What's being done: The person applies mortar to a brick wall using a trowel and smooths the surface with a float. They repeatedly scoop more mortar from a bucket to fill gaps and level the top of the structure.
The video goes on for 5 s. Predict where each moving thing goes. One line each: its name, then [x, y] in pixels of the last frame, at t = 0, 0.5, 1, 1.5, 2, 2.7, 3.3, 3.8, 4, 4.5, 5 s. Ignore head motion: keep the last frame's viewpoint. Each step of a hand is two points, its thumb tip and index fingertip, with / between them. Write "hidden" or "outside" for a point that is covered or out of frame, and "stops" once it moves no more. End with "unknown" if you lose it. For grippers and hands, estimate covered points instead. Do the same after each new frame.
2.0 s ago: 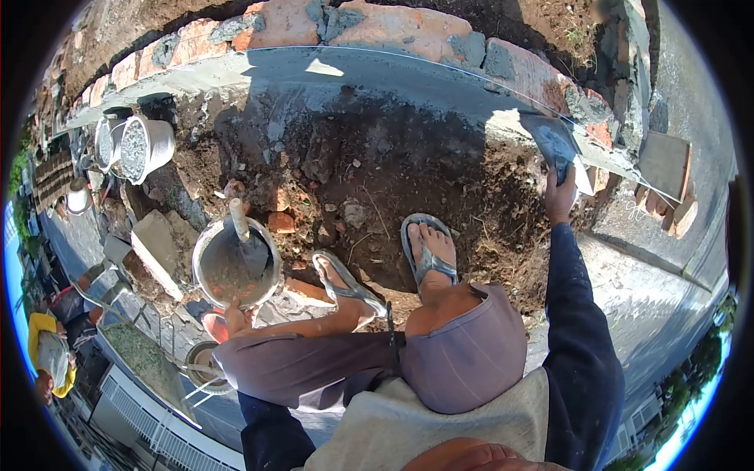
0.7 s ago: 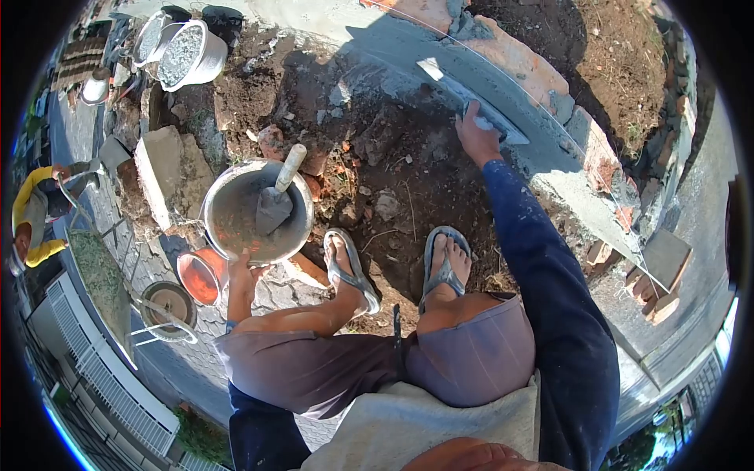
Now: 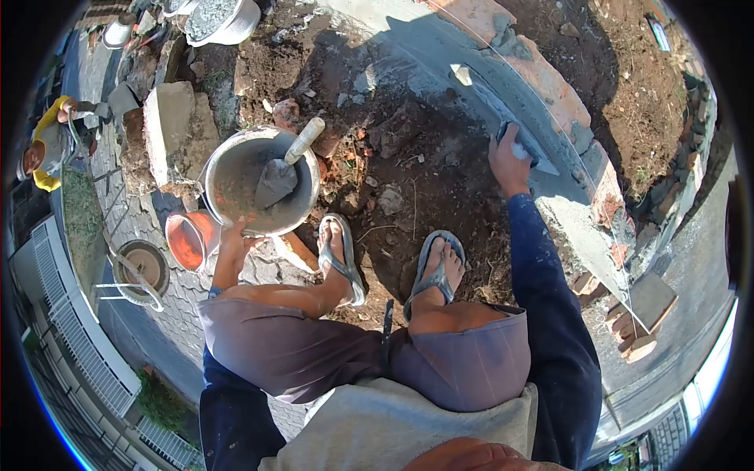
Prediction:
rectangular plastering float: [507, 122] [484, 121] [508, 118] [486, 130] [525, 133] [554, 222] [577, 262] [548, 312] [543, 394] outside outside
nearly empty white bucket: [262, 183] [262, 184] [262, 183] [261, 182] [263, 181] [258, 181] [258, 176] [249, 179] [196, 213] [134, 408] [171, 434]
wooden-handled trowel: [286, 166] [286, 167] [287, 167] [287, 165] [288, 165] [284, 164] [281, 160] [273, 149] [222, 186] [141, 385] [182, 429]
left hand: [243, 219]/[250, 218] [244, 219]/[250, 219] [243, 219]/[251, 219] [244, 217]/[251, 215] [244, 217]/[250, 215] [242, 217]/[246, 216] [240, 214]/[243, 211] [225, 226]/[228, 230] [172, 260]/[183, 255] [141, 441]/[152, 435] [174, 452]/[187, 453]
right hand: [492, 138]/[510, 126] [465, 136]/[480, 129] [488, 130]/[508, 123] [485, 154]/[496, 142] [506, 144]/[525, 141] [546, 235]/[557, 232] [564, 267]/[571, 271] [532, 324]/[543, 324] [524, 403]/[542, 399] outside outside

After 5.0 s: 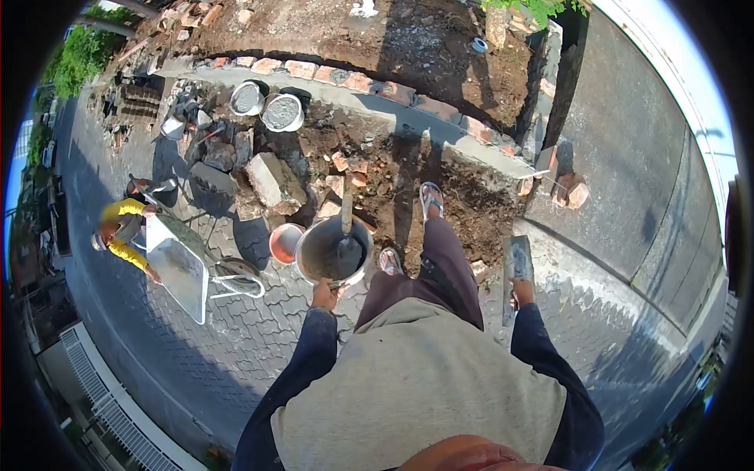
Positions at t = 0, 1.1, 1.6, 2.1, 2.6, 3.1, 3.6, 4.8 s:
rectangular plastering float: [517, 277] [499, 316] [480, 326] [394, 294] [335, 259] [329, 219] [370, 213] [322, 161]
nearly empty white bucket: [335, 252] [326, 340] [327, 366] [316, 363] [249, 329] [221, 276] [207, 233] [244, 133]
wooden-handled trowel: [346, 233] [327, 314] [337, 339] [333, 345] [281, 306] [259, 253] [306, 190] [273, 134]
left hand: [329, 279]/[336, 280] [330, 349]/[336, 344] [330, 384]/[324, 380] [305, 380]/[297, 371] [239, 345]/[235, 335] [222, 297]/[220, 294] [206, 252]/[205, 253] [237, 143]/[234, 147]
right hand: [511, 277]/[512, 288] [479, 347]/[483, 349] [461, 368]/[471, 354] [357, 353]/[363, 338] [279, 308]/[295, 304] [272, 271]/[280, 267] [306, 209]/[313, 213] [282, 128]/[281, 122]

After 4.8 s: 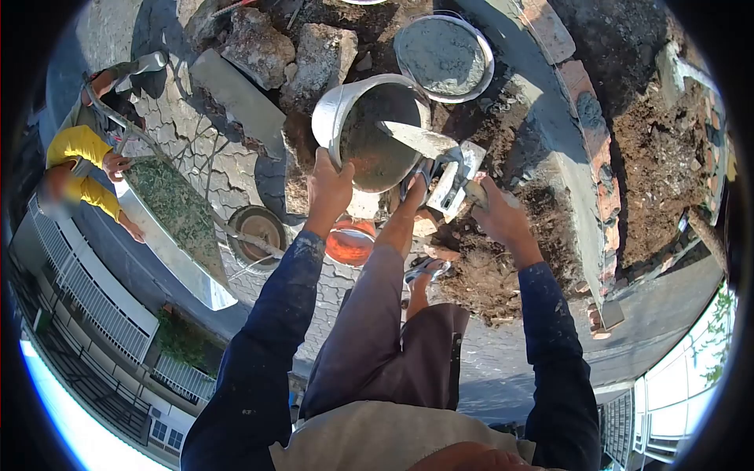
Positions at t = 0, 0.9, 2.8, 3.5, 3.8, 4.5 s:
rectangular plastering float: [455, 180] [455, 180] [455, 180] [455, 180] [461, 177] [460, 272]
nearly empty white bucket: [375, 133] [388, 143] [209, 182] hidden hidden hidden
wooden-handled trowel: [436, 153] [396, 158] [465, 92] stops
white bucket full of mortar: [443, 58] [443, 58] [443, 58] [443, 58] [443, 58] [473, 95]
left hand: [349, 163]/[335, 160] [341, 163]/[342, 142] [230, 177]/[230, 187] [435, 34]/[406, 11] [425, 36]/[383, 11] [474, 75]/[461, 85]
right hand: [483, 212]/[485, 180] [436, 208]/[423, 176] [488, 113]/[484, 120] [444, 201]/[456, 198] [448, 192]/[463, 193] [451, 281]/[453, 278]

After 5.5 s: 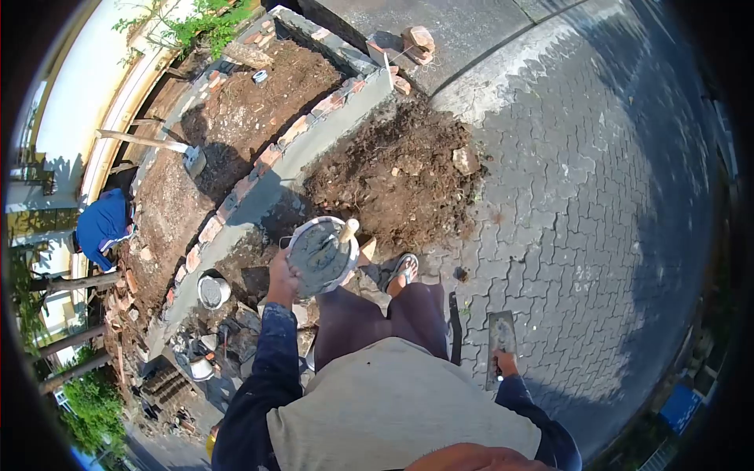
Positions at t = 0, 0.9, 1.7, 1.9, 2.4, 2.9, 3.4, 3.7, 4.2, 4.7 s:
rectangular plastering float: [501, 350] [571, 313] [646, 138] [614, 67] outside outside outside outside outside [364, 22]
wooden-handled trowel: [338, 238] [463, 192] [514, 117] [496, 123] [471, 59] [449, 11] outside outside outside [381, 8]
white bucket full of mortar: [320, 254] [462, 212] [524, 129] [507, 131] [491, 57] [468, 3] outside outside outside outside
left hand: [286, 247]/[286, 254] [452, 208]/[454, 210] [528, 128]/[526, 133] [507, 134]/[509, 136] [506, 57]/[500, 63] outside/[480, 6] outside outside outside outside
right hand: [494, 351]/[495, 358] [562, 335]/[563, 335] [644, 142]/[646, 145] [616, 75]/[618, 77] outside outside outside outside outside [369, 14]/[364, 21]

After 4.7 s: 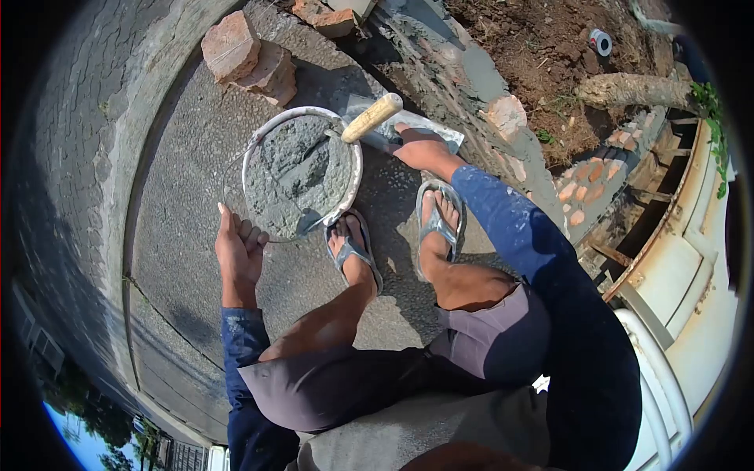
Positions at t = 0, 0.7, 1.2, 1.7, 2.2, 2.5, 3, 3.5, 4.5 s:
rectangular plastering float: [403, 132] [385, 141] stops
wooden-handled trowel: [348, 133] [334, 154] [351, 170] [366, 153] [360, 187] [378, 182] [440, 95] [418, 91] [415, 100]
white bucket full of mortar: [302, 174] [302, 202] [302, 202] [302, 187] [321, 168] [316, 159] [281, 172] stops
left hand: [220, 205]/[234, 231] [234, 193]/[253, 206] [230, 207]/[255, 219] [237, 197]/[257, 211] [249, 165]/[264, 183] [235, 156]/[245, 184] [213, 188]/[234, 204] [225, 224]/[224, 222] [218, 251]/[216, 250]
right hand: [392, 148]/[404, 131] [339, 132]/[360, 109] [398, 174]/[388, 150] [401, 177]/[394, 151] [394, 214]/[383, 198] [411, 211]/[397, 185] [454, 135]/[457, 117] [424, 115]/[430, 107] [433, 128]/[431, 126]

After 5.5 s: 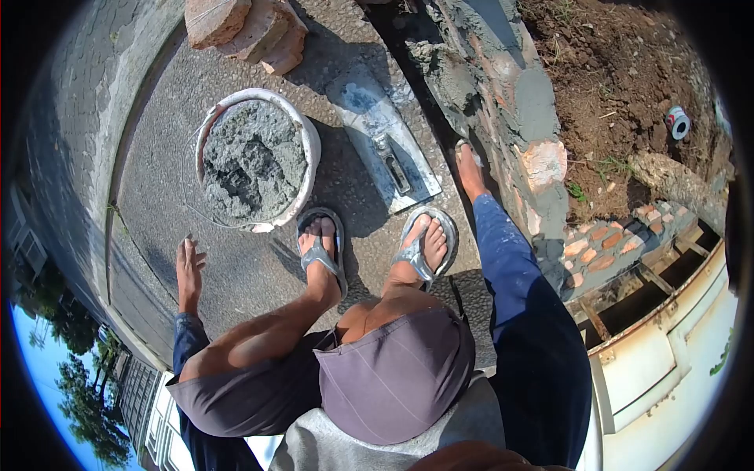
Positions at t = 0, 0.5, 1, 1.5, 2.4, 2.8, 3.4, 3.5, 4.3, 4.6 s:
wooden-handled trowel: [452, 106] [447, 91] [459, 91] [448, 83] [453, 65] [456, 111] [471, 118] [478, 120] [449, 86] [457, 90]
left hand: [186, 242]/[189, 235] [193, 248]/[194, 242] [199, 234]/[200, 229] [202, 256]/[200, 252] [204, 248]/[202, 241] [207, 265]/[206, 260] [207, 243]/[205, 236] [207, 240]/[205, 233] [178, 225]/[181, 216] [182, 218]/[185, 210]
right hand: [459, 147]/[461, 151] [444, 114]/[451, 119] [452, 108]/[454, 118] [440, 110]/[444, 115] [446, 87]/[449, 99] [461, 142]/[462, 154] [469, 134]/[475, 140] [473, 139]/[478, 149] [444, 104]/[452, 107] [450, 107]/[457, 111]

